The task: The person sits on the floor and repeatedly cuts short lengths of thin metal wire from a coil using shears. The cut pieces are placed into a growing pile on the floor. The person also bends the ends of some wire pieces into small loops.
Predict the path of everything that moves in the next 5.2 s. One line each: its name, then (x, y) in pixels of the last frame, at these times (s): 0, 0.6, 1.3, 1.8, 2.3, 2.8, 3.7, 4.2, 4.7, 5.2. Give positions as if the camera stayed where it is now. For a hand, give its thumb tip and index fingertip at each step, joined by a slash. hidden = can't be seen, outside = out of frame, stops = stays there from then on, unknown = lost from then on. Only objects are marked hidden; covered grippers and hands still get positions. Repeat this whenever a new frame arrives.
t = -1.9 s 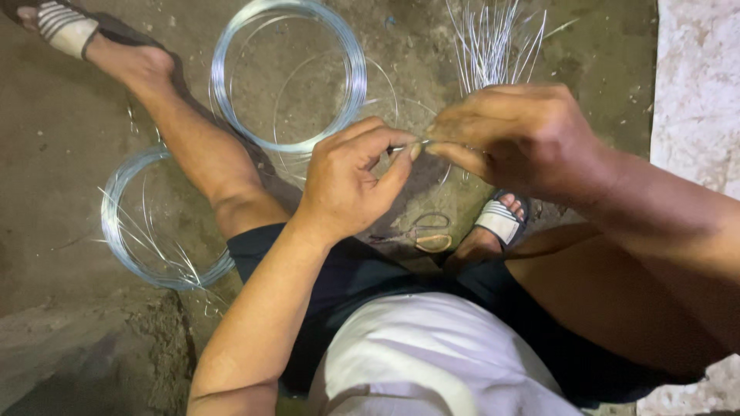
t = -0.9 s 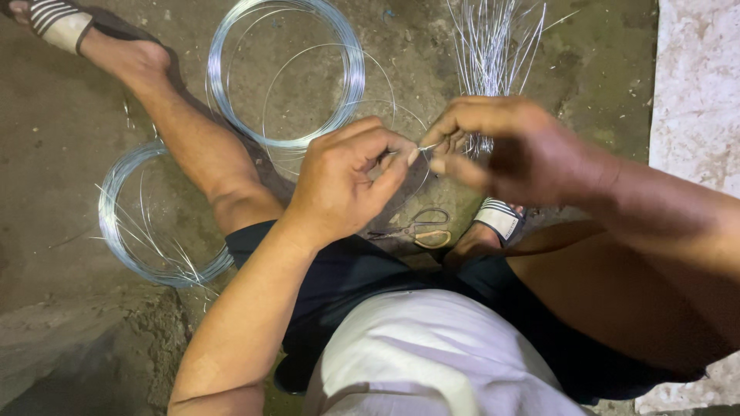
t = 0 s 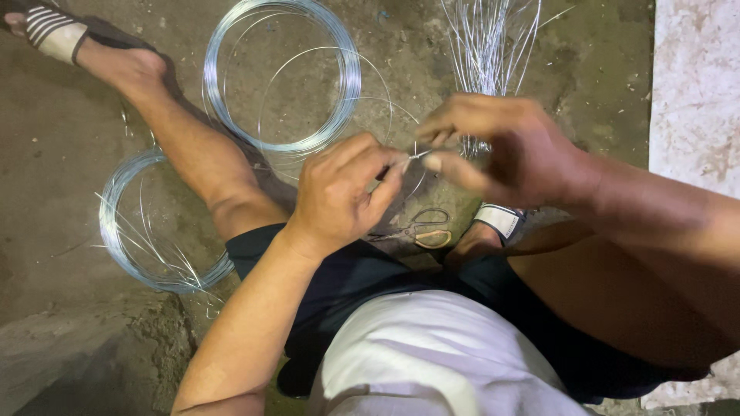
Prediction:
short thin wire piece: (416, 156) (417, 165) (414, 163) (426, 181) (419, 170) (422, 180) (370, 105) (346, 113) (255, 201) (227, 253)
left hand: (404, 170)/(400, 161) (407, 177)/(406, 166) (407, 171)/(407, 163) (413, 197)/(417, 183) (407, 184)/(407, 169) (412, 196)/(417, 187) (349, 85)/(361, 76) (322, 97)/(335, 91) (249, 162)/(267, 161) (227, 226)/(245, 226)
right hand: (432, 164)/(427, 150) (428, 173)/(424, 169) (431, 159)/(429, 155) (439, 179)/(435, 188) (430, 172)/(436, 159) (447, 188)/(446, 183) (416, 145)/(429, 137) (433, 211)/(434, 202) (446, 222)/(438, 208) (428, 219)/(424, 211)

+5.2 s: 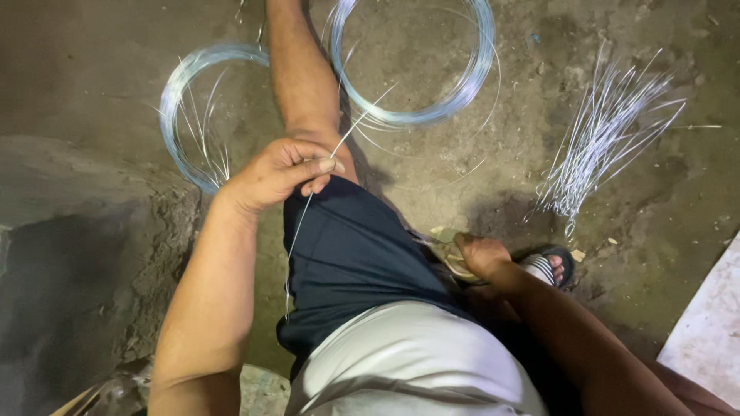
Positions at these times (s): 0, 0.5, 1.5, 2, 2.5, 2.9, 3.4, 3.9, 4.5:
metal shears: (446, 250) (479, 227) (447, 179) (449, 245) (458, 247) (469, 251) stops
short thin wire piece: (314, 187) (334, 200) (351, 214) (204, 225) hidden hidden hidden hidden hidden
left hand: (331, 163)/(343, 172) (355, 181)/(365, 188) (378, 200)/(385, 205) (209, 189)/(213, 188) (283, 104)/(273, 101) (393, 92)/(388, 85) (393, 74)/(398, 68) (452, 136)/(465, 126) (505, 184)/(506, 178)
right hand: (467, 251)/(465, 241) (473, 240)/(473, 237) (442, 206)/(444, 208) (464, 257)/(468, 240) (457, 226)/(467, 224) (519, 200)/(524, 202) (568, 191)/(573, 191) (578, 194)/(571, 202) (600, 186)/(606, 189)

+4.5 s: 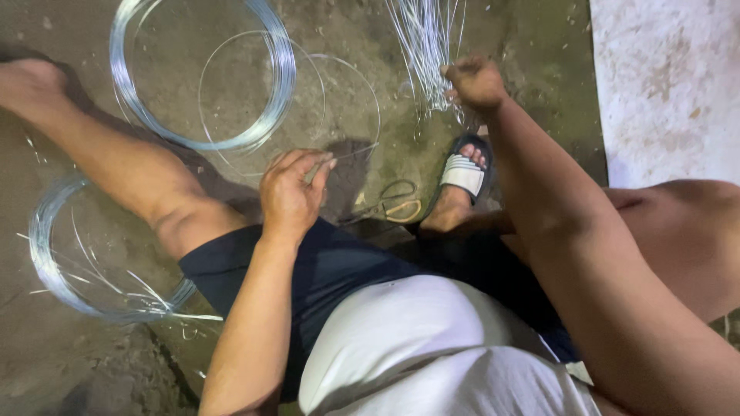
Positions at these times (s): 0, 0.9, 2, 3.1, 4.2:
short thin wire piece: (432, 79) hidden (373, 98) (368, 108) (362, 114)
left hand: (332, 163)/(328, 157) (345, 157)/(345, 145) (343, 157)/(342, 130) (352, 135)/(343, 120) (354, 140)/(348, 123)
right hand: (447, 71)/(455, 68) (482, 87)/(479, 80) (397, 78)/(381, 69) (378, 91)/(370, 91) (412, 56)/(404, 72)

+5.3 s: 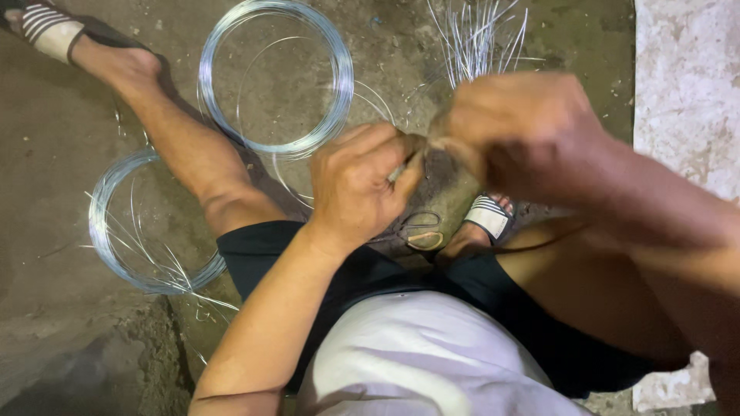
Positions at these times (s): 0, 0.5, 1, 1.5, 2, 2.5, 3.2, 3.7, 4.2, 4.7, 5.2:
short thin wire piece: (423, 139) (416, 124) (421, 133) (427, 150) (417, 140) (423, 147) (438, 175) (415, 154) (413, 157) (420, 169) (415, 165)
left hand: (418, 157)/(419, 145) (402, 139)/(402, 123) (408, 148)/(409, 132) (415, 166)/(417, 152) (407, 154)/(406, 139) (408, 151)/(409, 145) (417, 194)/(425, 172) (404, 170)/(404, 156) (399, 171)/(402, 158) (410, 184)/(411, 171) (401, 174)/(402, 163)
right hand: (452, 140)/(460, 138) (428, 156)/(430, 149) (427, 130)/(415, 133) (440, 142)/(442, 129) (428, 150)/(417, 161) (438, 159)/(431, 130) (436, 165)/(439, 185) (429, 166)/(428, 151) (432, 181)/(429, 148) (430, 168)/(428, 174) (429, 175)/(430, 159)

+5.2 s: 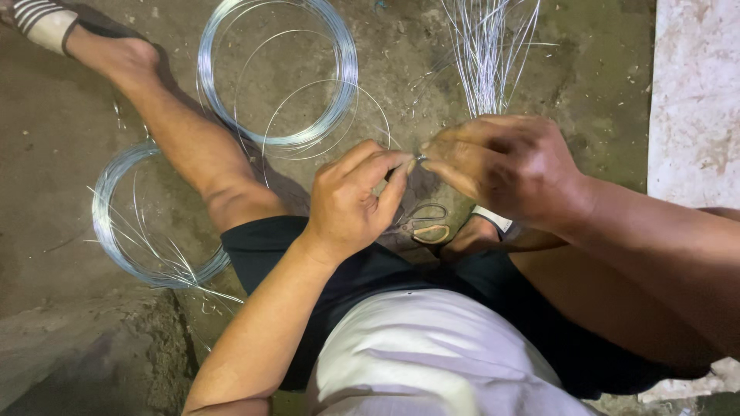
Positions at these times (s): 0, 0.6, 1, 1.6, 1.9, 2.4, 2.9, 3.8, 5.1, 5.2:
metal shears: (416, 226) (416, 226) (416, 226) (416, 226) (416, 226) (419, 221) (423, 215) (340, 131) (421, 210) (414, 220)
short thin wire piece: (419, 158) (419, 179) (404, 105) (359, 121) (320, 150) (274, 192) (276, 203) (284, 203) (212, 284) (212, 284)
left hand: (405, 168)/(405, 157) (396, 195)/(417, 171) (393, 139)/(392, 122) (308, 85)/(319, 80) (290, 101)/(305, 96) (275, 137)/(296, 135) (283, 151)/(295, 121) (298, 154)/(310, 121) (165, 276)/(133, 278) (177, 275)/(142, 279)
right hand: (433, 169)/(435, 152) (436, 187)/(430, 182) (428, 121)/(430, 110) (437, 187)/(444, 182) (444, 226)/(448, 171) (428, 224)/(418, 209) (430, 219)/(429, 205) (333, 161)/(350, 159) (415, 192)/(421, 184) (412, 159)/(420, 154)

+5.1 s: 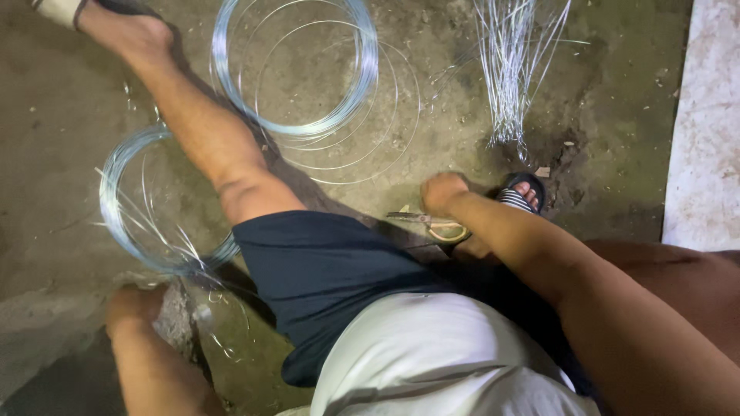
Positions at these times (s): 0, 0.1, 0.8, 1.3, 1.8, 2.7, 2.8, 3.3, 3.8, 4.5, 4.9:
metal shears: (430, 222) (419, 235) stops
short thin wire piece: hidden hidden hidden hidden hidden (475, 130) (462, 120) (470, 71) (466, 95) (471, 97) (460, 91)
left hand: (164, 273)/(132, 273) (176, 273)/(141, 275) (321, 85)/(312, 55) (320, 69)/(329, 64) (339, 91)/(343, 84) (457, 177)/(442, 133) (449, 155)/(458, 137) (444, 87)/(451, 76) (452, 108)/(466, 87) (466, 127)/(458, 108) (451, 143)/(455, 118)
right hand: (425, 204)/(431, 195) (425, 170)/(433, 165) (428, 138)/(430, 124) (418, 131)/(421, 118) (445, 136)/(447, 127) (466, 133)/(457, 138) (469, 129)/(460, 134) (501, 107)/(487, 113) (481, 121)/(477, 72) (493, 84)/(487, 76) (477, 91)/(477, 93)

